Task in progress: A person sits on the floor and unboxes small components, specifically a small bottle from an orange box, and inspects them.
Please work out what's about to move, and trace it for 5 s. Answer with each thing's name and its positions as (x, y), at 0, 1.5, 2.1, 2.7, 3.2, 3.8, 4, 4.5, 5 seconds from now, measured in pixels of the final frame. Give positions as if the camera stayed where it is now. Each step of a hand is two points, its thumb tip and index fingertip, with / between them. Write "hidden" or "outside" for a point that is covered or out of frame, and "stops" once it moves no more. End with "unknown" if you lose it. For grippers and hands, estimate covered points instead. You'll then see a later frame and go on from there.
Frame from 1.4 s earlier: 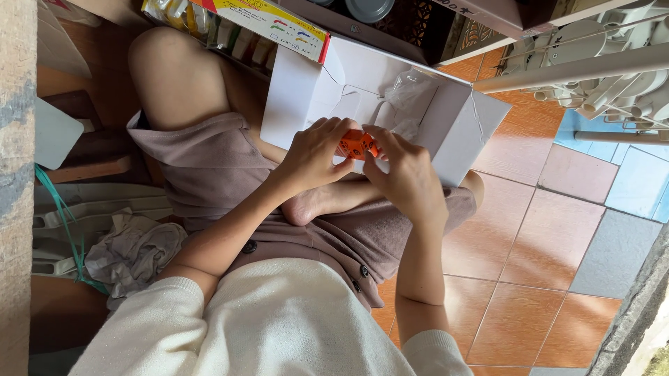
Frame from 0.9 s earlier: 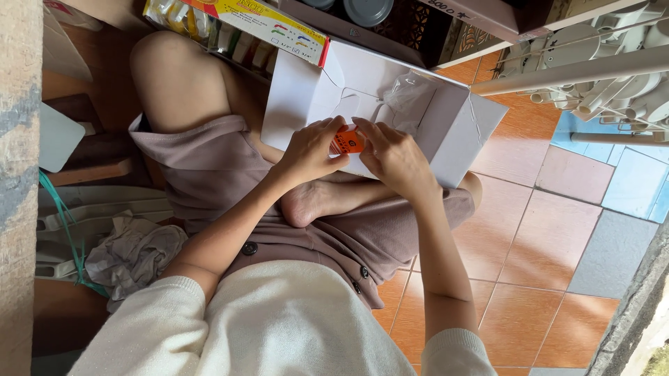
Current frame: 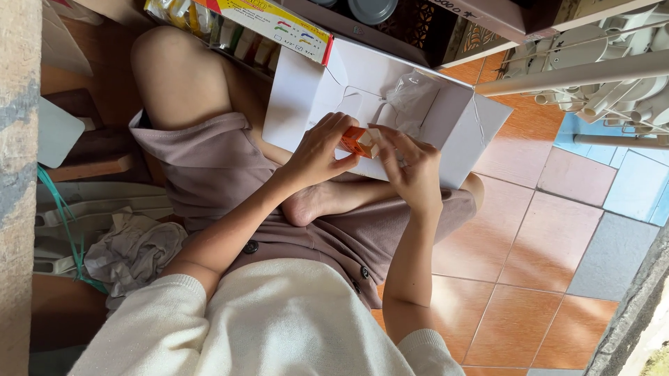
small orange and white carton: (358, 142) (353, 137) (358, 139) (360, 128) (347, 129) (324, 103) (325, 102) (376, 134) (348, 116)
small white glue bottle: hidden hidden hidden hidden (358, 138) (367, 128) (376, 129) (377, 150) (373, 130)
left hand: (355, 153)/(359, 134) (341, 126)/(355, 139) (341, 130)/(363, 133) (353, 146)/(357, 109) (347, 127)/(338, 112) (312, 97)/(305, 82) (310, 95)/(303, 79) (353, 142)/(363, 137) (328, 127)/(350, 117)
right hand: (382, 139)/(376, 131) (376, 147)/(371, 117) (373, 142)/(365, 138) (404, 127)/(397, 127) (370, 127)/(356, 119) (374, 136)/(379, 123) (384, 136)/(395, 122) (390, 140)/(394, 131) (429, 128)/(420, 116)

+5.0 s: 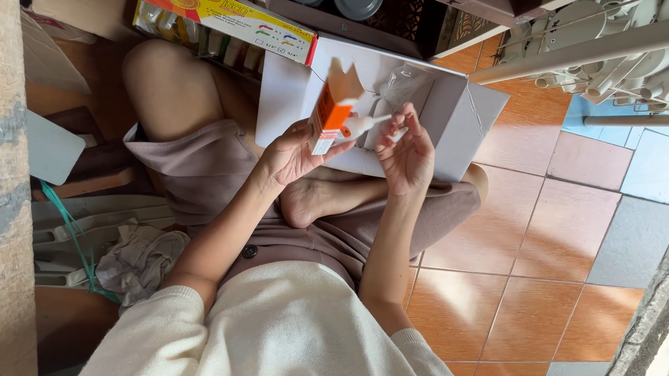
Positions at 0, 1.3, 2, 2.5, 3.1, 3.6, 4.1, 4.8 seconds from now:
small orange and white carton: (331, 113) (333, 121) (332, 123) (333, 130) (336, 138) (319, 123) (339, 122) (338, 140)
small white glue bottle: (361, 125) (412, 116) (398, 120) (397, 131) (398, 148) (392, 137) (394, 126) (395, 152)
left hand: (312, 125)/(334, 113) (327, 144)/(323, 119) (334, 150)/(336, 124) (337, 152)/(332, 136) (335, 149)/(337, 125) (333, 145)/(328, 122) (324, 135)/(327, 113) (324, 144)/(330, 148)
right hand: (417, 119)/(407, 107) (424, 102)/(404, 92) (415, 109)/(406, 98) (420, 112)/(399, 105) (408, 122)/(394, 114) (415, 121)/(406, 113) (424, 118)/(421, 111) (427, 134)/(424, 129)

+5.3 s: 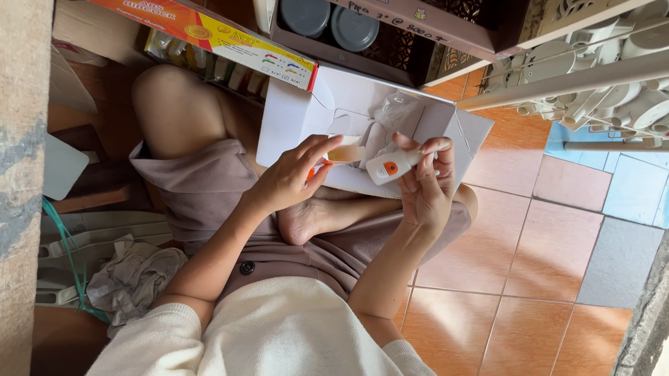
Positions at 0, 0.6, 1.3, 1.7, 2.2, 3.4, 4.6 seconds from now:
small orange and white carton: (341, 154) (340, 155) (347, 164) (346, 161) (352, 163) (349, 158) (333, 144)
small white glue bottle: (395, 164) (428, 144) (370, 165) (359, 157) (348, 165) hidden hidden
left hand: (327, 165)/(343, 140) (332, 166)/(338, 124) (331, 167)/(354, 147) (331, 167)/(348, 147) (331, 166)/(350, 149) (332, 164)/(349, 151) (327, 156)/(333, 131)
right hand: (431, 152)/(430, 151) (412, 135)/(419, 130) (396, 162)/(392, 162) (351, 169)/(353, 163) (364, 179)/(373, 161) (415, 150)/(413, 145) (407, 155)/(402, 149)

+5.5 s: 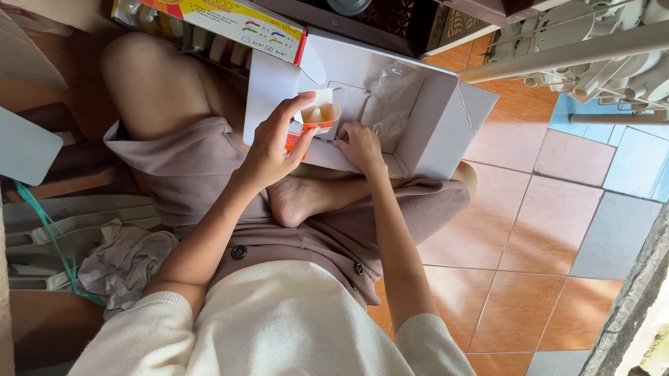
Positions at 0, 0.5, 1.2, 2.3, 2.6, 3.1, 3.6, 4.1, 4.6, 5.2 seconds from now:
small orange and white carton: (319, 116) (321, 117) (320, 115) (320, 114) (319, 114) (319, 113) (317, 113) (316, 113) (320, 109) (363, 106)
thin white applicator nozzle: hidden hidden hidden hidden hidden (341, 139) (341, 140) (348, 141) (359, 141) (390, 127)
left hand: (316, 127)/(313, 96) (317, 128)/(316, 97) (315, 126)/(314, 95) (318, 125)/(316, 94) (315, 126)/(313, 94) (313, 125)/(313, 94) (314, 125)/(312, 93) (312, 125)/(311, 93) (314, 119)/(316, 87) (346, 121)/(364, 85)
right hand: (337, 146)/(343, 140) (353, 142)/(351, 138) (351, 125)/(343, 121) (314, 137)/(327, 123) (337, 139)/(335, 133) (354, 141)/(348, 136) (348, 138)/(342, 131) (343, 149)/(340, 140) (361, 144)/(359, 139) (386, 140)/(383, 119)

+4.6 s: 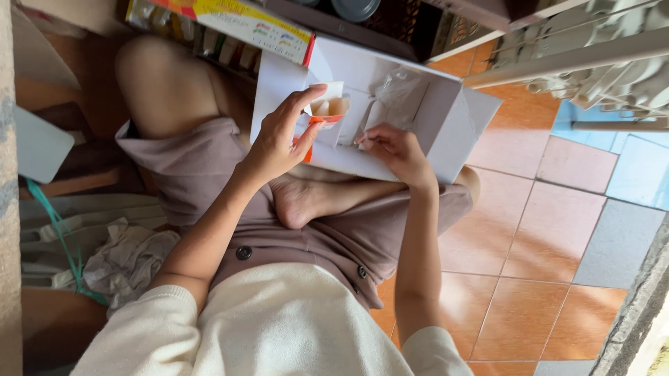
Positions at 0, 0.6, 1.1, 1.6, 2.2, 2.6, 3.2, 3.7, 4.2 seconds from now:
small orange and white carton: (328, 109) (371, 105) (370, 112) (365, 112) (371, 119) (374, 123) (380, 137) stops
thin white applicator nozzle: (365, 142) (397, 127) (393, 130) (396, 138) (422, 145) (420, 149) (423, 149) (423, 156) (402, 140)
left hand: (322, 118)/(325, 87) (354, 120)/(372, 84) (351, 126)/(370, 91) (348, 125)/(367, 90) (355, 130)/(372, 96) (355, 131)/(376, 102) (359, 131)/(385, 127) stops
right hand: (367, 145)/(365, 140) (393, 140)/(390, 119) (389, 148)/(402, 106) (392, 153)/(406, 117) (420, 150)/(431, 138) (427, 151)/(433, 141) (439, 145)/(438, 140) (412, 149)/(422, 156) (431, 140)/(428, 139)

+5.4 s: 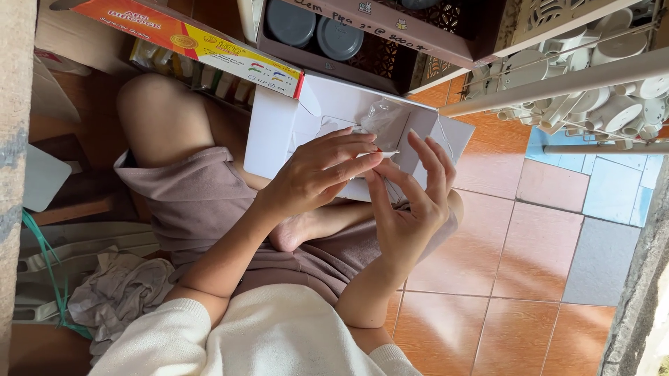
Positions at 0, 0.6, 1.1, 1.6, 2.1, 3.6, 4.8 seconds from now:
small orange and white carton: (376, 162) (373, 162) (356, 134) (361, 138) (356, 132) (353, 131) (360, 143)
clear plastic bag: (383, 119) (383, 119) (383, 119) (383, 119) (387, 131) (378, 141) (378, 141)
left hand: (356, 162)/(381, 158) (352, 162)/(375, 153) (350, 148)/(353, 102) (352, 147)/(364, 112) (347, 143)/(357, 105) (344, 142)/(354, 104) (348, 152)/(360, 116)
right hand: (366, 164)/(375, 164) (374, 170)/(384, 162) (421, 159)/(416, 155) (391, 173)/(376, 172) (375, 172)/(375, 157) (390, 163)/(389, 164) (391, 166)/(399, 160)

